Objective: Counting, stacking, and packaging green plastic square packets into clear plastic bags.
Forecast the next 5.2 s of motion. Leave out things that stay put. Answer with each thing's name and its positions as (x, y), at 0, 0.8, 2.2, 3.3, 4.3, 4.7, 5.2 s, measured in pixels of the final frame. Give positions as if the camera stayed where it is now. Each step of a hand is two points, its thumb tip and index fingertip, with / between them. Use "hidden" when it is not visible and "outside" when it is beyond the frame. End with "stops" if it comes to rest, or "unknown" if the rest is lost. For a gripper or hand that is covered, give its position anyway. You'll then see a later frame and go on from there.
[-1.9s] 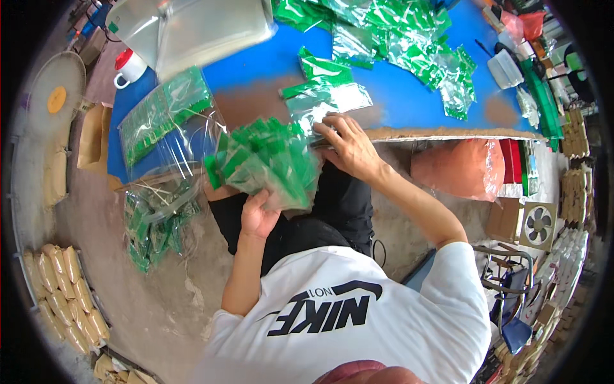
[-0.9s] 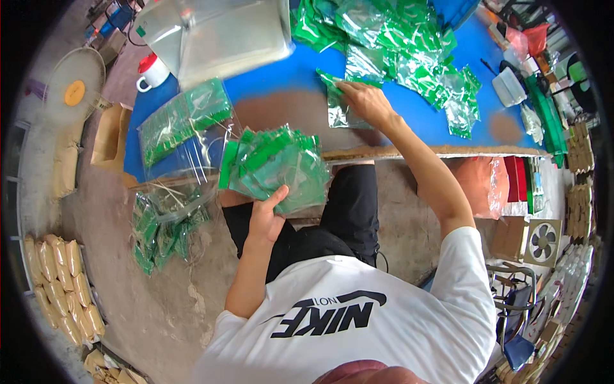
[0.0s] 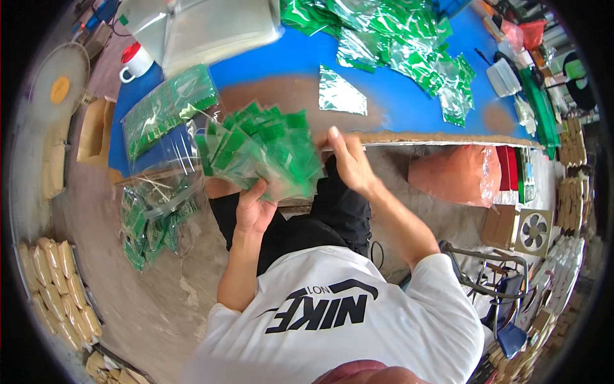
stack of green packets: (261, 152) (255, 155) (284, 83) (289, 85) (290, 91) (300, 82) (270, 105)
left hand: (260, 181)/(262, 159) (263, 170)/(262, 155) (287, 109)/(260, 62) (279, 113)/(271, 101) (287, 80)/(279, 71) (304, 89)/(294, 67) (271, 125)/(269, 96)
right hand: (326, 132)/(315, 143) (289, 193)/(283, 166) (291, 118)/(302, 72) (292, 119)/(305, 83) (294, 121)/(303, 74) (301, 115)/(308, 69) (304, 113)/(307, 101)

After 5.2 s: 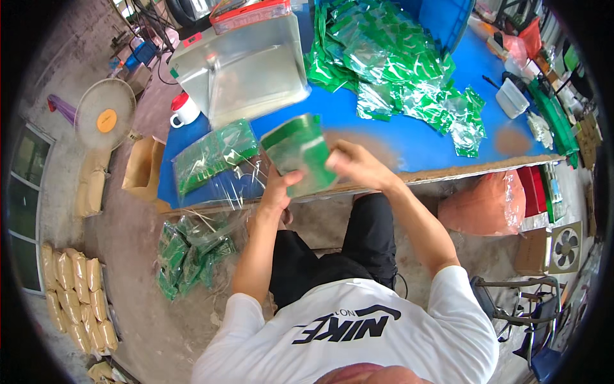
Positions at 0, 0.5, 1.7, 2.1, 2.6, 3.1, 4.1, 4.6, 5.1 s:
stack of green packets: (299, 156) (311, 177) (319, 148) (325, 142) (322, 130) (317, 167) (257, 155) (258, 155) hidden
clear plastic bag with green packets: (221, 166) (221, 166) (221, 166) (220, 168) (245, 164) (243, 160) (260, 168) (268, 161) (282, 167)
left hand: (300, 172)/(299, 148) (276, 204)/(287, 153) (242, 196)/(224, 183) (220, 210)/(216, 191) (284, 170)/(280, 169) (277, 148)/(273, 146) (203, 143)/(200, 145) (218, 152)/(223, 142) (253, 166)/(246, 145)
right hand: (325, 161)/(331, 151) (338, 179)/(313, 175) (320, 165)/(347, 125) (325, 160)/(346, 123) (345, 129)/(332, 126) (318, 158)/(317, 151) (258, 141)/(281, 139) (261, 145)/(281, 134) (302, 190)/(304, 165)

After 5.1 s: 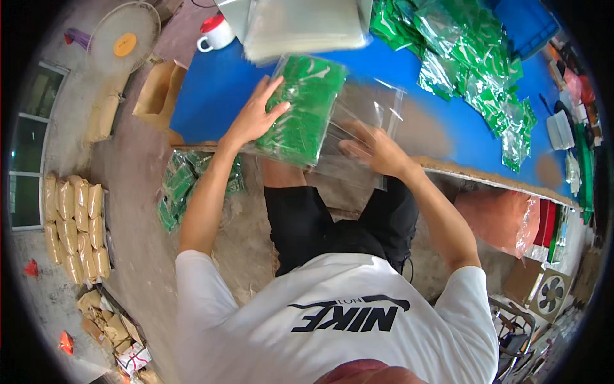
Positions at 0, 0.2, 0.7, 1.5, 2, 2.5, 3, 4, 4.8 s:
clear plastic bag with green packets: (321, 115) (323, 116) (334, 116) (290, 110) (268, 104) stops
stack of green packets: hidden hidden hidden (426, 150) (419, 141) (357, 138) (337, 153) (334, 149) (320, 156)
loose pile of green packets: (460, 58) (460, 58) (463, 36) (461, 64) (466, 88) stops
left hand: (288, 107)/(284, 82) (330, 120)/(321, 83) (323, 134)/(331, 95) (264, 128)/(284, 97) (362, 191)/(360, 197) (353, 156)/(355, 150) (345, 164)/(341, 151) (345, 168)/(343, 155) (334, 169)/(328, 156)
right hand: (341, 147)/(347, 119) (375, 173)/(367, 163) (434, 41)/(456, 20) (400, 49)/(414, 32) (400, 166)/(418, 141) (385, 163)/(380, 157) (376, 94)/(382, 66) (381, 137)/(377, 118) (366, 139)/(359, 114)

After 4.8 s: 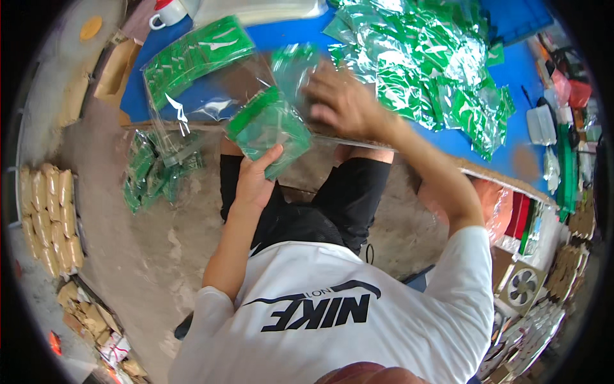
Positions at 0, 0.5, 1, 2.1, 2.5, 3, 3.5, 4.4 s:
stack of green packets: (270, 131) (257, 138) (304, 137) (284, 139) (289, 129) (282, 129) (298, 130) (287, 129)
left hand: (276, 144)/(273, 130) (271, 162)/(271, 142) (310, 161)/(310, 145) (287, 168)/(283, 147) (293, 155)/(294, 135) (277, 154)/(280, 135) (298, 151)/(300, 133) (277, 160)/(278, 139)
right hand: (314, 112)/(310, 85) (306, 127)/(308, 93) (375, 132)/(385, 106) (346, 53)/(362, 33) (334, 143)/(329, 124) (318, 147)/(316, 138) (343, 97)/(340, 88) (324, 96)/(322, 88)

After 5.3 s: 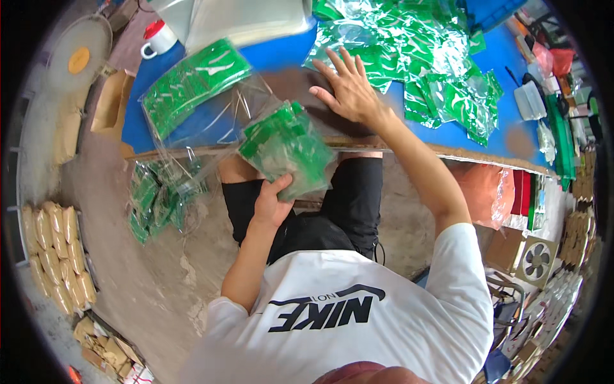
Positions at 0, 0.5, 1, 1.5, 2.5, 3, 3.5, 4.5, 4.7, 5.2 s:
stack of green packets: (287, 151) (282, 150) (274, 160) (284, 146) (277, 151) (281, 159) (285, 153) (300, 146) (303, 152) (287, 148)
left hand: (287, 178)/(289, 159) (277, 178)/(279, 159) (270, 191)/(281, 165) (274, 176)/(280, 159) (274, 180)/(277, 159) (277, 191)/(286, 169) (284, 183)/(284, 162) (291, 179)/(295, 158) (289, 187)/(295, 164) (278, 175)/(288, 159)
right hand: (314, 91)/(318, 65) (343, 97)/(343, 81) (345, 150)/(341, 130) (344, 45)/(350, 44) (321, 138)/(316, 140) (330, 147)/(324, 123) (327, 148)/(315, 133) (374, 122)/(358, 129) (340, 136)/(337, 152) (332, 140)/(325, 125)

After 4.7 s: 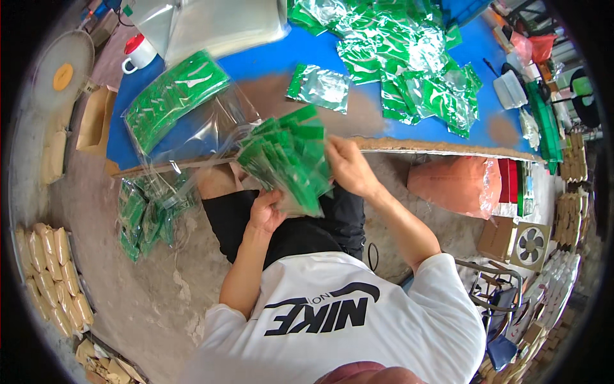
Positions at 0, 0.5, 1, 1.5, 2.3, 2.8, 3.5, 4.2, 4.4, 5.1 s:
stack of green packets: (286, 158) (270, 155) (266, 172) (276, 162) (286, 156) (285, 67) (304, 86) (314, 91) (320, 102) (336, 84)
left hand: (274, 193)/(279, 171) (263, 183)/(272, 167) (257, 203)/(268, 178) (262, 194)/(268, 172) (269, 189)/(271, 153) (281, 104)/(271, 80) (312, 106)/(287, 53) (321, 131)/(317, 85) (321, 135)/(315, 103) (323, 123)/(294, 90)
right hand: (321, 140)/(319, 156) (314, 144)/(306, 130) (335, 149)/(336, 134) (348, 154)/(361, 125) (333, 140)/(322, 141) (312, 112)/(333, 59) (306, 121)/(331, 66) (315, 127)/(329, 86) (318, 138)/(335, 93) (331, 108)/(333, 89)

